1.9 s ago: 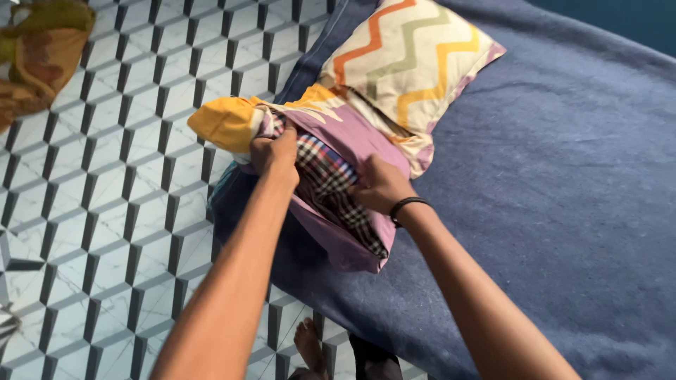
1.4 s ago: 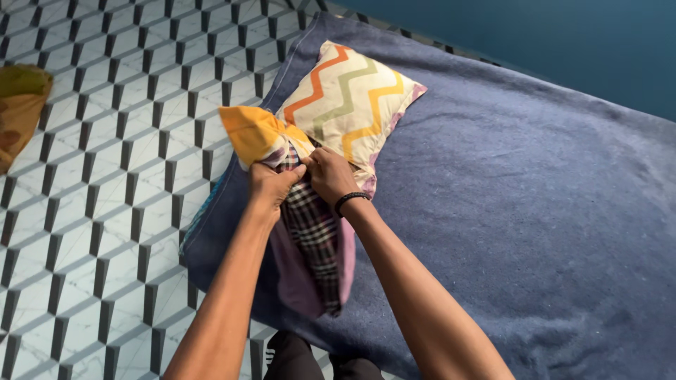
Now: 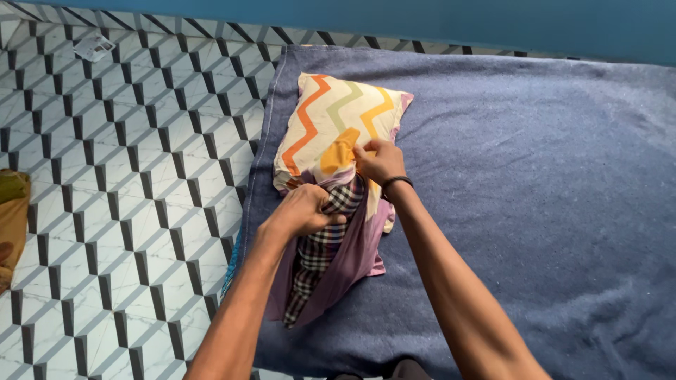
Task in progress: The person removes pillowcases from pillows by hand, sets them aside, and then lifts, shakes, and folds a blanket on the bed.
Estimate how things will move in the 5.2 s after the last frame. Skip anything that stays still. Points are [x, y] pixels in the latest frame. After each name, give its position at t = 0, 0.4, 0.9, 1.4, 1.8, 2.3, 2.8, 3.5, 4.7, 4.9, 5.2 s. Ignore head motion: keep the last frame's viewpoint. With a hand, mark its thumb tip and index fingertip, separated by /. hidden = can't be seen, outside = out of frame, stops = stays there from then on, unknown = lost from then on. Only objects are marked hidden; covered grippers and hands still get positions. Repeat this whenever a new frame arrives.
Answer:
purple and yellow pillowcase: [351, 241] [351, 237] [335, 234] [324, 227] [314, 208] [375, 208] [403, 219] [408, 223] [412, 234] [429, 232] [429, 232]
plaid pillow: [322, 243] [320, 224] [320, 207] [312, 194] [302, 170] [347, 172] [376, 180] [382, 188] [413, 195] [414, 196] [391, 190]
left hand: [344, 224]/[314, 213] [320, 208]/[327, 201] [336, 179]/[318, 180] [329, 181]/[309, 181] [304, 190]/[278, 165] [344, 177]/[333, 188] [362, 206]/[331, 209] [363, 230]/[345, 219] [371, 240]/[348, 221] [398, 209]/[371, 181] [354, 206]/[344, 187]
right hand: [351, 152]/[360, 154] [368, 158]/[375, 168] [346, 198]/[352, 157] [340, 182]/[337, 146] [346, 169]/[348, 144] [365, 182]/[348, 145] [390, 202]/[380, 164] [387, 206]/[378, 171] [389, 203]/[393, 175] [382, 201]/[386, 170] [392, 182]/[400, 144]

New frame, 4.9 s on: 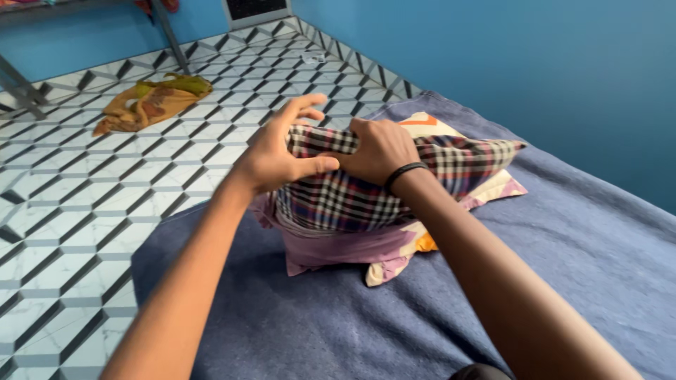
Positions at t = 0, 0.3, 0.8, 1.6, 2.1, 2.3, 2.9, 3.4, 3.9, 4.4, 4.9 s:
purple and yellow pillowcase: [349, 247] [349, 247] [349, 247] [362, 237] [360, 236] [362, 237] [367, 239] [358, 243] [352, 245] [352, 245] [346, 250]
plaid pillow: [370, 190] [356, 175] [365, 164] [349, 181] [350, 183] [345, 186] [352, 173] [349, 174] [344, 167] [345, 159] [371, 174]
left hand: [325, 170]/[316, 112] [303, 158]/[302, 124] [377, 195]/[368, 127] [351, 158]/[348, 142] [356, 160]/[347, 146] [355, 162]/[346, 149] [321, 142]/[315, 137] [344, 150]/[318, 136] [344, 148]/[339, 120] [295, 157]/[227, 124] [293, 176]/[299, 157]
right hand: [326, 163]/[362, 145] [358, 161]/[398, 127] [388, 174]/[437, 132] [419, 161]/[418, 155] [422, 167]/[422, 171] [432, 158]/[428, 168] [442, 196]/[447, 207] [440, 197]/[447, 203] [341, 189]/[348, 114] [363, 152]/[392, 137] [415, 168]/[400, 125]

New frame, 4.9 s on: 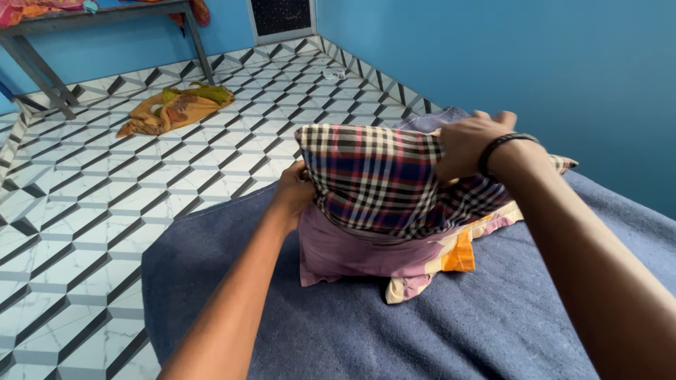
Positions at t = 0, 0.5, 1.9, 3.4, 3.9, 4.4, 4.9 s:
purple and yellow pillowcase: [370, 255] [361, 255] [387, 273] [387, 282] [398, 284] stops
plaid pillow: [396, 185] [398, 189] [376, 189] [358, 185] [284, 203] [344, 169] [595, 160]
left hand: [318, 183]/[325, 165] [297, 192]/[297, 194] [331, 127]/[296, 115] [337, 136]/[319, 126] [302, 141]/[270, 125] [357, 92]/[336, 61] [485, 67]/[475, 15]
right hand: [441, 182]/[427, 139] [347, 183]/[355, 129] [401, 165]/[436, 116] [438, 262]/[442, 261] [432, 234]/[445, 215] [376, 142]/[429, 48] [672, 78]/outside

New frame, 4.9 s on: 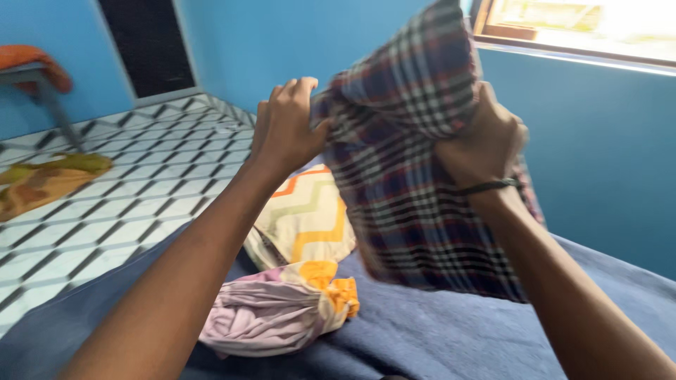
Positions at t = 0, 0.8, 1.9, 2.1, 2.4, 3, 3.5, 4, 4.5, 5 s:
purple and yellow pillowcase: [280, 311] [280, 311] [280, 311] [336, 311] [360, 277] [424, 306] [421, 303] [402, 290] [395, 273] [460, 275]
plaid pillow: [423, 179] [504, 253] [529, 292] stops
cream zigzag pillowcase: [304, 216] [304, 216] [350, 193] [354, 188] [340, 214] [319, 292] [329, 264] [340, 227] [362, 212] [373, 229]
plaid pillow: hidden hidden [327, 237] [340, 218] [336, 212] [339, 245] [339, 246] [328, 236] [346, 193] [349, 191]
left hand: [332, 123]/[315, 87] [323, 227]/[319, 207] [317, 228]/[324, 224] [330, 208]/[337, 205] [340, 178]/[344, 177] [353, 196]/[345, 197] [318, 202]/[310, 204] [307, 187]/[292, 191] [367, 204]/[336, 190] [361, 205]/[323, 190]
right hand: [442, 121]/[466, 101] [458, 279]/[463, 283] [336, 238]/[340, 234] [353, 215]/[358, 215] [364, 184]/[365, 183] [372, 196]/[374, 199] [376, 204]/[383, 200] [378, 199]/[393, 212] [417, 179]/[432, 191] [514, 215]/[533, 228]

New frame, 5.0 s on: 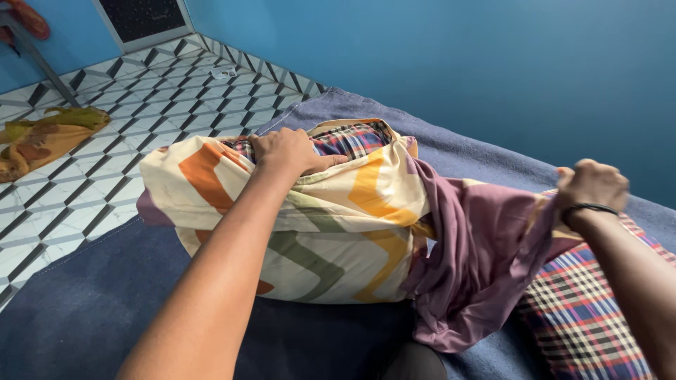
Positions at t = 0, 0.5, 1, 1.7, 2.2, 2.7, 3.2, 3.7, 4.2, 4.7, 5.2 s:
purple and yellow pillowcase: [481, 253] [453, 271] [494, 275] stops
cream zigzag pillowcase: [312, 232] [314, 234] [309, 231] [302, 236] [305, 244] [310, 251] [321, 248] [319, 241] [326, 243] [327, 245] [357, 253]
plaid pillow: [333, 146] [336, 148] [327, 147] [326, 151] [333, 159] [324, 171] [351, 166] [352, 154] [299, 155] [299, 148] [311, 176]
left hand: [348, 165]/[300, 146] [345, 165]/[300, 154] [334, 162]/[305, 148] [338, 172]/[307, 148] [328, 143]/[304, 148] [300, 169]/[267, 160] [247, 156]/[242, 148] [240, 163]/[220, 155] [231, 218]/[231, 223] [274, 206]/[274, 188] [300, 255]/[283, 249]
right hand: [554, 169]/[578, 185] [434, 188]/[431, 185] [451, 184]/[466, 182] [354, 175]/[381, 156] [383, 194]/[397, 194] [386, 194]/[403, 197] [252, 167]/[269, 145] [276, 146]/[292, 133] [274, 138]/[299, 130] [295, 158]/[324, 126] [300, 170]/[324, 134]

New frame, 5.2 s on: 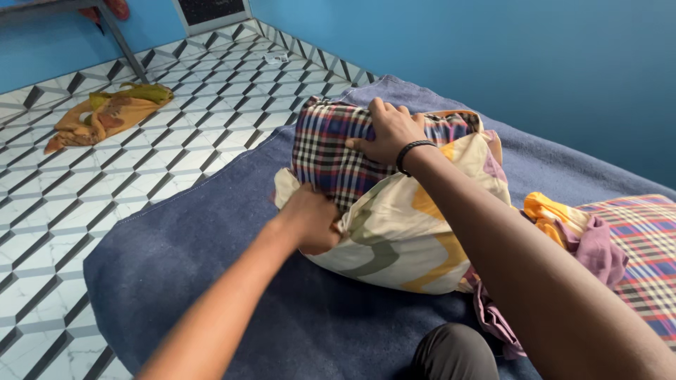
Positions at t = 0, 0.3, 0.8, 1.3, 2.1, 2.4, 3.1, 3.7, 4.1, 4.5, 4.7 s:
cream zigzag pillowcase: [396, 232] [376, 233] [367, 221] [342, 203] [343, 213] [353, 212] [353, 210] [347, 228] stops
plaid pillow: [359, 153] [358, 159] [362, 145] [313, 119] [289, 141] [298, 138] [298, 147] [308, 146] [306, 146] [316, 163] [330, 149]
left hand: [342, 228]/[325, 221] [373, 115]/[363, 87] [385, 137]/[346, 129] [314, 92]/[275, 109] [399, 122]/[364, 97] [405, 129]/[378, 111] [394, 112]/[398, 94] [405, 103]/[384, 112] [392, 121]/[367, 123] [334, 134]/[329, 115] [318, 145]/[283, 112]
right hand: [349, 147]/[374, 114] [354, 157]/[372, 120] [415, 154]/[455, 138] [398, 117]/[422, 83] [407, 134]/[408, 118] [415, 131]/[427, 135] [412, 91]/[417, 100] [423, 178]/[432, 183] [413, 144]/[434, 141] [338, 130]/[349, 97] [359, 128]/[383, 106]

